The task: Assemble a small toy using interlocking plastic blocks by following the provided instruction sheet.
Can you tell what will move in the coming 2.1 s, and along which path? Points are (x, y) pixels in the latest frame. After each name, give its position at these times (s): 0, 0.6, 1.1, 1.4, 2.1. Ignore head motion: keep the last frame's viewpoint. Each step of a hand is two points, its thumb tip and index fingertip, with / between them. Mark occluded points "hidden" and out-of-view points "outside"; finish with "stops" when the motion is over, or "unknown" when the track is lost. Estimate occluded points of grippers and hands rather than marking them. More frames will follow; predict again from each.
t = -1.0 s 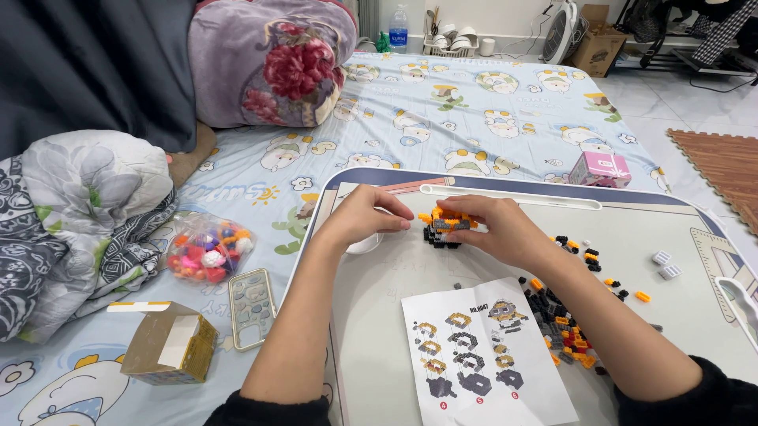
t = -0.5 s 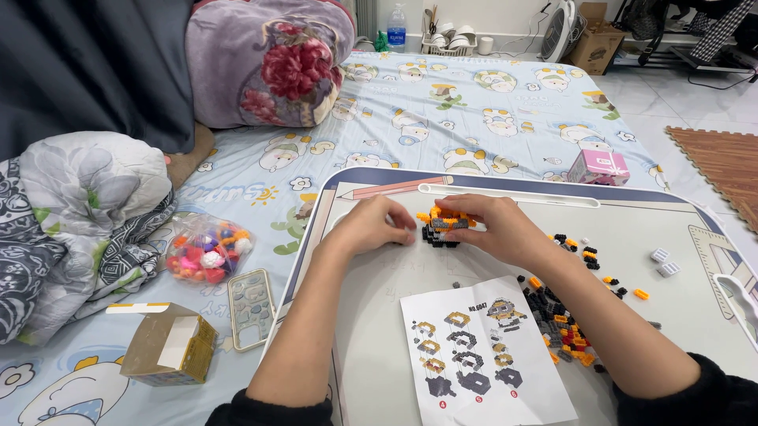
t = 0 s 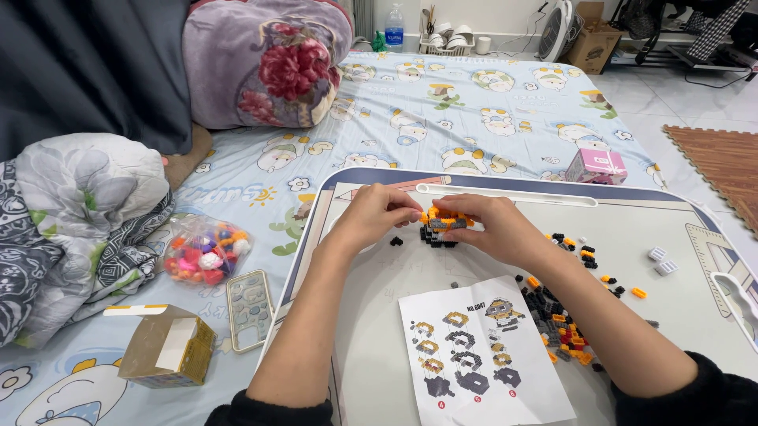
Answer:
orange, gray and black block model: (443, 226) (441, 227) (443, 225) (445, 218) (448, 203)
small orange block: (423, 217) (420, 219) (411, 218) (409, 239) hidden
left hand: (414, 218)/(420, 214) (410, 225)/(412, 216) (407, 227)/(409, 215) (404, 250)/(409, 240) (422, 259)/(428, 251)
right hand: (449, 237)/(438, 202) (447, 239)/(436, 200) (444, 244)/(442, 202) (447, 240)/(443, 198) (451, 210)/(455, 179)

